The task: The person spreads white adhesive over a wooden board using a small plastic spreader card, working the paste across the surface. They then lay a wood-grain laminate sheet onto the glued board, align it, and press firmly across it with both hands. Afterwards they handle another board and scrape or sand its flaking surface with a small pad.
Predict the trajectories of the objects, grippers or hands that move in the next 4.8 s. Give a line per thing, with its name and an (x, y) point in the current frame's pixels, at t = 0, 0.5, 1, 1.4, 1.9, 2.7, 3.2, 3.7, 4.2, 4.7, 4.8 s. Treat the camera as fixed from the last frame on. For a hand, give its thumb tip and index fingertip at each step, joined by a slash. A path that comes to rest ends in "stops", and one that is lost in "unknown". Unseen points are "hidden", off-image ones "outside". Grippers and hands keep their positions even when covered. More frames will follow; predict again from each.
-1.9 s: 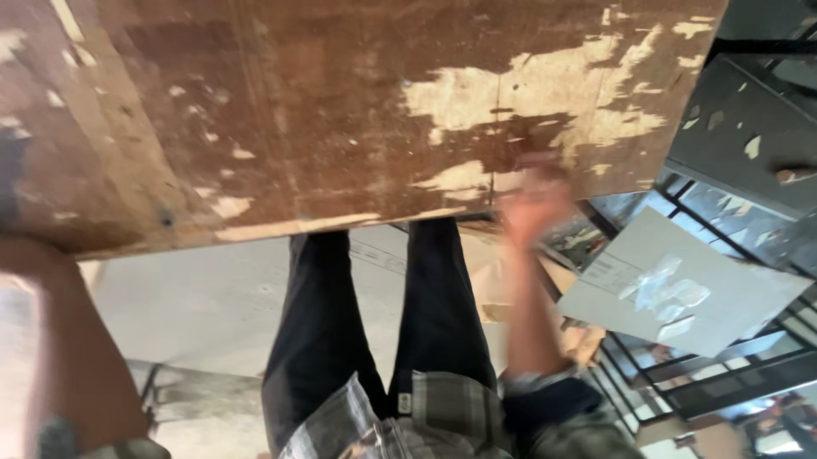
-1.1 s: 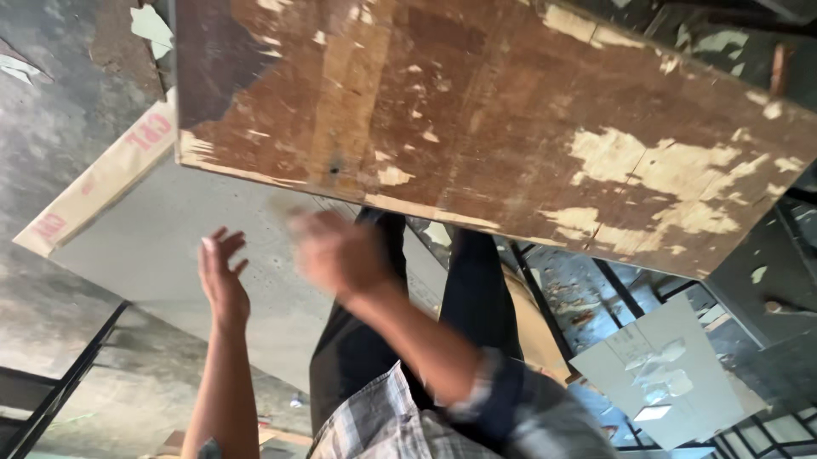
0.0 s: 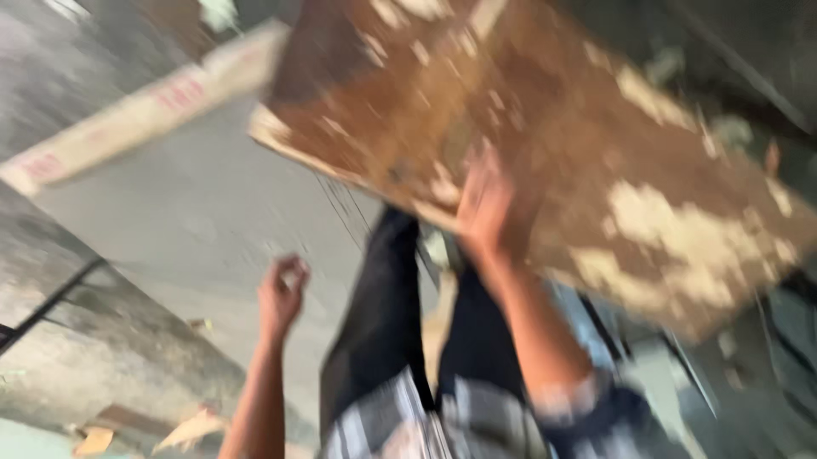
small tan sanding pad: (483, 150) (671, 311) (548, 276) (549, 281) (721, 274) (677, 282) (592, 168) (496, 227) (436, 246) (435, 272) (593, 301)
left hand: (304, 260)/(296, 253) (317, 238)/(304, 230) (324, 260)/(314, 251) (384, 238)/(367, 232) (383, 261)/(368, 254) (433, 285)/(425, 269) (391, 282)/(380, 269) (380, 287)/(368, 272) (370, 298)/(357, 285) (360, 301)/(349, 288) (359, 299)/(347, 286)
right hand: (450, 183)/(452, 164) (634, 304)/(637, 301) (521, 283)/(527, 274) (533, 300)/(548, 288) (721, 281)/(729, 276) (657, 270)/(655, 270) (573, 194)/(581, 176) (502, 242)/(501, 234) (459, 256)/(468, 240) (466, 297)/(472, 286) (583, 301)/(592, 294)

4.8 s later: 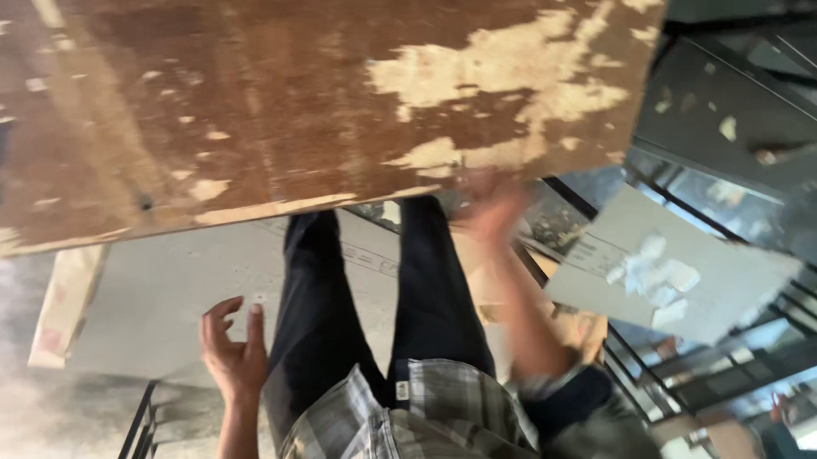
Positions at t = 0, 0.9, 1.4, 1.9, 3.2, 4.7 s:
small tan sanding pad: (492, 172) (644, 60) outside (66, 275) outside (556, 105)
left hand: (255, 307)/(238, 302) (319, 267)/(302, 256) (276, 296)/(258, 289) (246, 327)/(229, 327) (25, 211)/(61, 214) outside
right hand: (482, 179)/(487, 166) (619, 66)/(615, 74) outside (69, 234)/(45, 251) outside (549, 107)/(559, 99)

